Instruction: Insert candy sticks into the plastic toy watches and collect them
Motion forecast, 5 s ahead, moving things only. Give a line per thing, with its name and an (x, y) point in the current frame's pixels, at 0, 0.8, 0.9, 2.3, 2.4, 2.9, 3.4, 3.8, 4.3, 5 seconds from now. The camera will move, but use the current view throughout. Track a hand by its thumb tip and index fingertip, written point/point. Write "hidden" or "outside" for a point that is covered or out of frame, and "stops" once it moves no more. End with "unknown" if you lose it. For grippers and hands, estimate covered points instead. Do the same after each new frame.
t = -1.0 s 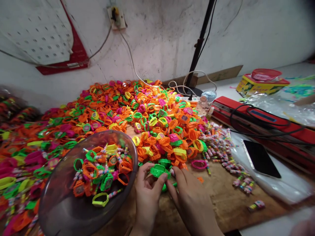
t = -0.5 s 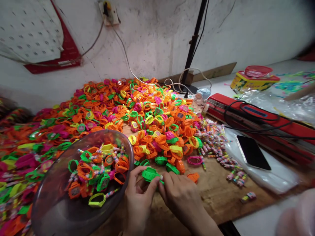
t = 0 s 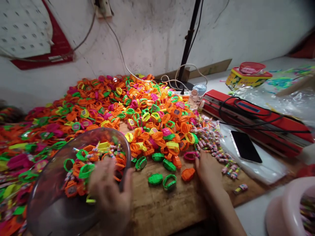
green toy watch: (156, 178) (154, 168) (154, 169) (157, 182) (153, 182) (98, 179) stops
green toy watch: (141, 163) (141, 163) (141, 163) (141, 163) (141, 163) (142, 159) (153, 167) (156, 171) (159, 173) (157, 177)
wrapped candy stick: hidden (174, 166) (169, 169) (162, 183) (160, 184) hidden hidden hidden hidden hidden
wrapped candy stick: hidden hidden hidden hidden hidden hidden (213, 150) (165, 170) (175, 167) (164, 176)
left hand: (132, 172)/(121, 160) (157, 174)/(161, 175) (156, 175)/(162, 176) (155, 183)/(158, 184) (148, 182)/(147, 176) (144, 167)/(146, 160) (151, 163)/(153, 163) (154, 167)/(157, 162) (153, 173)/(158, 162) (146, 174)/(156, 166)
right hand: (197, 156)/(198, 150) (183, 171)/(175, 159) (175, 176)/(167, 164) (163, 184)/(160, 181) (162, 182)/(160, 173) (216, 158)/(213, 152) (213, 149)/(213, 149) (169, 174)/(163, 164) (174, 170)/(171, 164) (164, 177)/(163, 174)

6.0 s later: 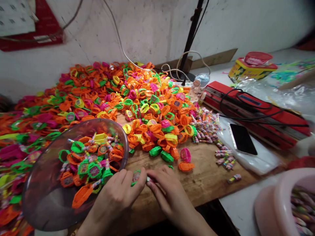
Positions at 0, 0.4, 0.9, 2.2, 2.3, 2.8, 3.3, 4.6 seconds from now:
green toy watch: (136, 178) (80, 148) stops
green toy watch: (155, 151) (155, 151) (158, 148) (147, 164) (148, 165) (148, 165) (142, 168) (107, 175)
green toy watch: (167, 157) (167, 157) (167, 157) (167, 157) (167, 157) (167, 157) (167, 157) (160, 153)
wrapped candy stick: hidden hidden hidden (161, 168) (162, 169) (162, 167) (155, 173) hidden
left hand: (134, 180)/(145, 170) (117, 161)/(109, 144) (157, 151)/(154, 154) (158, 164)/(146, 153) (158, 166)/(146, 153) (158, 167)/(148, 154) (155, 171)/(145, 157) (167, 153)/(158, 144)
right hand: (147, 183)/(138, 177) (198, 142)/(193, 137) (190, 143)/(188, 144) (160, 168)/(157, 163) (161, 171)/(159, 165) (160, 169)/(160, 169) (152, 175)/(153, 183) (178, 160)/(172, 151)

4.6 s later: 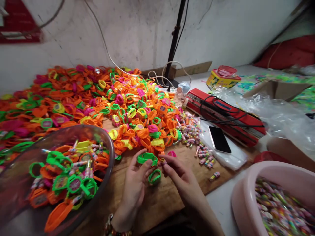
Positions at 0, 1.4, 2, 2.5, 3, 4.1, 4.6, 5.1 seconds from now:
green toy watch: (147, 159) (138, 165) (139, 171) (86, 179) (87, 189) hidden hidden hidden
orange toy watch: hidden hidden (143, 156) (143, 156) (144, 153) hidden hidden (134, 163)
wrapped candy stick: (163, 161) (149, 164) (148, 173) (113, 167) hidden hidden hidden hidden
wrapped candy stick: hidden hidden hidden hidden hidden (149, 155) (159, 171) (158, 158)
left hand: (152, 160)/(144, 151) (145, 164)/(137, 157) (144, 170)/(139, 161) (113, 178)/(97, 162) (145, 155)/(144, 156) unknown
right hand: (163, 166)/(158, 157) (148, 170)/(150, 158) (149, 174)/(151, 175) (155, 163)/(155, 156) (172, 143)/(172, 141) (148, 157)/(145, 154) (160, 151)/(158, 172) (154, 162)/(155, 144)

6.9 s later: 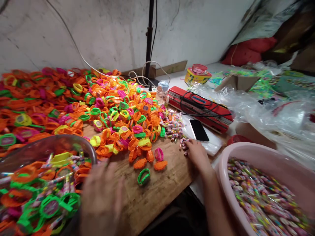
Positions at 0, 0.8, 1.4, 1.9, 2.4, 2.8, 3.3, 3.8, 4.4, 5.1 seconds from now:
green toy watch: (144, 177) (139, 176) (134, 178) (124, 190) (120, 198) (120, 199) (32, 219) (28, 223) stops
orange toy watch: (140, 164) (140, 164) (140, 164) (140, 164) (140, 164) (140, 164) (140, 164) (138, 170) (133, 172) (132, 181)
wrapped candy stick: hidden (148, 163) (141, 177) (130, 192) (125, 199) (126, 199) hidden hidden hidden hidden
wrapped candy stick: hidden (154, 162) (149, 175) (136, 189) (130, 196) (131, 195) (152, 166) (150, 168) (143, 171) (139, 181)
left hand: (120, 184)/(117, 168) (138, 167)/(142, 166) (133, 176)/(136, 171) (120, 195)/(127, 188) (110, 202)/(119, 193) (118, 203)/(122, 192) (103, 180)/(96, 167) (142, 174)/(141, 175) (137, 178)/(141, 177) (131, 185)/(136, 190)
right hand: (189, 147)/(184, 143) (148, 167)/(147, 166) (142, 180)/(140, 180) (130, 194)/(127, 192) (123, 203)/(116, 201) (122, 204)/(114, 207) (148, 169)/(145, 160) (148, 170)/(147, 167) (145, 173)/(141, 172) (142, 180)/(144, 184)

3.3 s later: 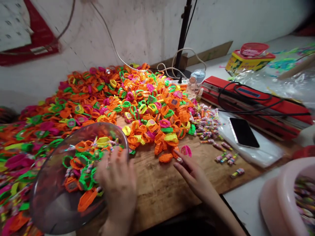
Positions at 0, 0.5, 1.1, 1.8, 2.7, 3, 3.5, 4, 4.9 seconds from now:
orange toy watch: (165, 158) (164, 160) (161, 161) (159, 169) (151, 177) (147, 178) (152, 180) (153, 181) hidden
wrapped candy stick: (179, 159) (177, 160) (170, 162) (165, 171) (154, 179) (150, 181) (155, 181) (156, 182) hidden
left hand: (134, 161)/(129, 150) (168, 165)/(168, 165) (164, 167)/(167, 167) (158, 172)/(162, 177) (150, 175)/(148, 184) (145, 176)/(143, 185) (150, 178)/(148, 188) (149, 179)/(150, 186) (148, 186)/(152, 192)
right hand: (176, 161)/(171, 152) (175, 162)/(173, 159) (173, 164)/(168, 162) (167, 170)/(170, 175) (154, 180)/(160, 181) (148, 181)/(155, 183) (153, 183)/(160, 186) (154, 182)/(161, 188) (154, 187)/(157, 193)

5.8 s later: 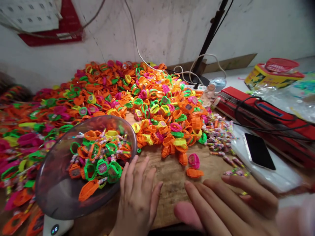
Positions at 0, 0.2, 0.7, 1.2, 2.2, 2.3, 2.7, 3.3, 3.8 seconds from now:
orange toy watch: (166, 151) (166, 151) (168, 146) (165, 158) (157, 165) (158, 166) (152, 170) (108, 152) (108, 152)
wrapped candy stick: hidden hidden hidden (188, 157) (171, 168) (173, 168) (159, 174) hidden hidden
wrapped candy stick: hidden hidden hidden hidden hidden hidden (230, 174) (210, 156) (203, 150)
left hand: (154, 181)/(156, 169) (157, 179)/(158, 168) (167, 151)/(164, 151) (171, 165)/(167, 160) (157, 175)/(165, 171) (157, 175)/(165, 171) (153, 174)/(160, 179) (150, 148)/(158, 137) (157, 140)/(156, 136)

